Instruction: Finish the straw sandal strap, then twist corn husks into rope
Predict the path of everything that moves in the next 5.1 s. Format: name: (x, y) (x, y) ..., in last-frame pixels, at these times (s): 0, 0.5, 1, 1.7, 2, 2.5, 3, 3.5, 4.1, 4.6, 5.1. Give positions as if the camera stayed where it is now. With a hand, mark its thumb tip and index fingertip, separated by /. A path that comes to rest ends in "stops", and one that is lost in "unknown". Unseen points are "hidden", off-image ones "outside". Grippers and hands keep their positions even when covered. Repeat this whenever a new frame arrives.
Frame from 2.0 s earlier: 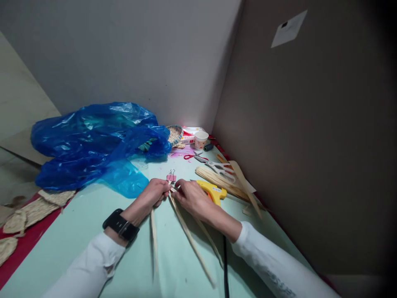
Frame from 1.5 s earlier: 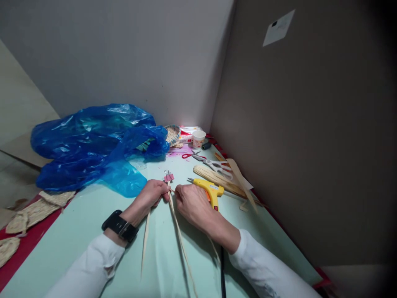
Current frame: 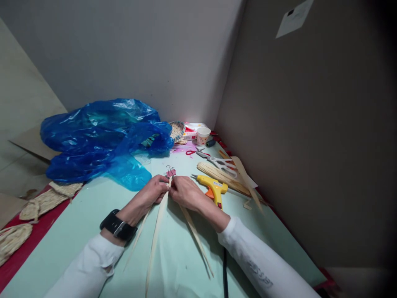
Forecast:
left hand: (172, 188)/(171, 183) (175, 181)/(174, 182) (169, 187)/(170, 192) (174, 211)/(182, 203) (171, 190)/(171, 198) (177, 185)/(176, 185) unknown
right hand: (171, 189)/(172, 191) (173, 189)/(174, 187) (176, 186)/(173, 191) (170, 183)/(171, 191) (168, 182)/(170, 186) (168, 184)/(170, 189) (180, 190)/(177, 191) (170, 211)/(165, 202) (172, 191)/(171, 192) (173, 190)/(172, 191) (169, 184)/(175, 191)

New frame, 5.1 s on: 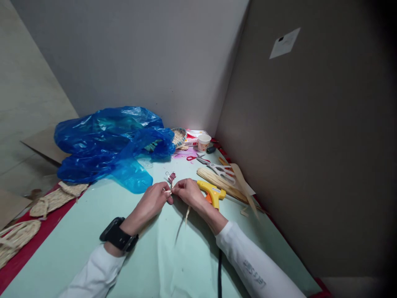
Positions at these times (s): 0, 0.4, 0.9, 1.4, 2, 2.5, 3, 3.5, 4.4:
left hand: (169, 193)/(171, 198) (168, 194)/(171, 200) (175, 209)/(179, 206) (178, 193)/(175, 195) (174, 191)/(172, 197) (173, 193)/(173, 200) (175, 197)/(174, 198) (171, 195)/(170, 192) (175, 210)/(180, 207)
right hand: (169, 188)/(175, 195) (169, 187)/(173, 196) (170, 187)/(173, 195) (176, 190)/(172, 195) (179, 192)/(177, 198) (176, 210)/(170, 204) (179, 190)/(177, 191) (173, 192)/(172, 200) (177, 196)/(172, 202)

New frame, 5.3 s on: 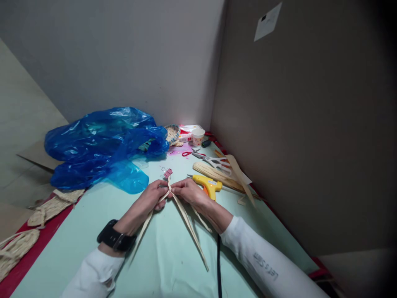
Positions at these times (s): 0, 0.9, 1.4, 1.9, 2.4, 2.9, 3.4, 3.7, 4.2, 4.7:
left hand: (172, 190)/(172, 189) (169, 191)/(165, 199) (170, 195)/(168, 198) unknown
right hand: (172, 192)/(165, 198) (171, 211)/(166, 204) (172, 189)/(172, 190) (173, 192)/(171, 203) (172, 193)/(170, 200) (171, 193)/(169, 199) (173, 194)/(169, 194) (177, 195)/(176, 200) (171, 215)/(165, 207) (166, 172)/(173, 177)

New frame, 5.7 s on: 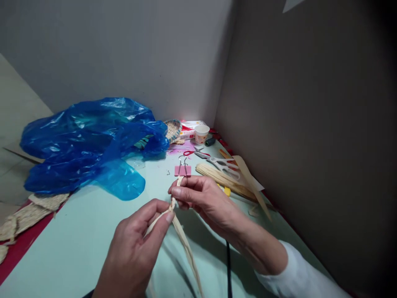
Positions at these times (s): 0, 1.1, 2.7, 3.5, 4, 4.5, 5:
corn husk braid with pink binder clip: (173, 205) (173, 212) (151, 219) stops
left hand: (176, 210)/(174, 217) (171, 215)/(169, 222) (166, 220)/(167, 214) (164, 226)/(168, 217) (161, 229)/(171, 221) (165, 231)/(175, 223) (163, 232)/(172, 222)
right hand: (171, 193)/(173, 199) (166, 201)/(178, 207) outside unknown

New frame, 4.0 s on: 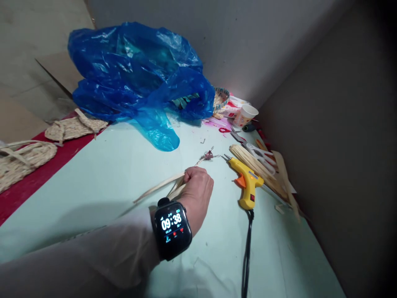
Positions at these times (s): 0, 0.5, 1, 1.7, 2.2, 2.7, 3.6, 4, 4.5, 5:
corn husk braid with pink binder clip: (184, 175) (184, 176) (184, 176) (198, 163) (206, 156) (201, 162) (200, 168) stops
left hand: (192, 186)/(198, 183) (197, 189)/(204, 187) (194, 189)/(200, 185) (189, 182)/(199, 173) (198, 169)/(203, 173) (209, 159)/(200, 163) (206, 168)/(198, 171) (200, 168)/(197, 177) (198, 166)/(193, 178) (199, 186)/(200, 187)

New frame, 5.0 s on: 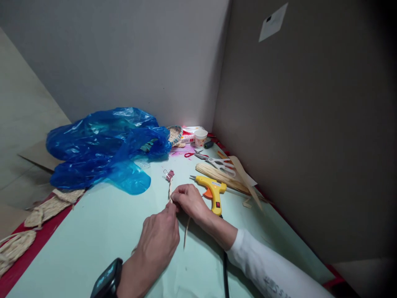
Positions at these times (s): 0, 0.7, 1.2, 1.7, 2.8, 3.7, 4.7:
left hand: (171, 215)/(176, 215) (176, 200)/(175, 202) (175, 197)/(171, 203) (174, 200)/(165, 206) (168, 204)/(167, 216) (179, 198)/(174, 204) (171, 203)/(163, 209)
right hand: (175, 199)/(171, 205) (176, 196)/(172, 203) (179, 199)/(177, 206) (177, 220)/(169, 217) (175, 200)/(174, 212) (172, 201)/(168, 212) (178, 218)/(171, 216)

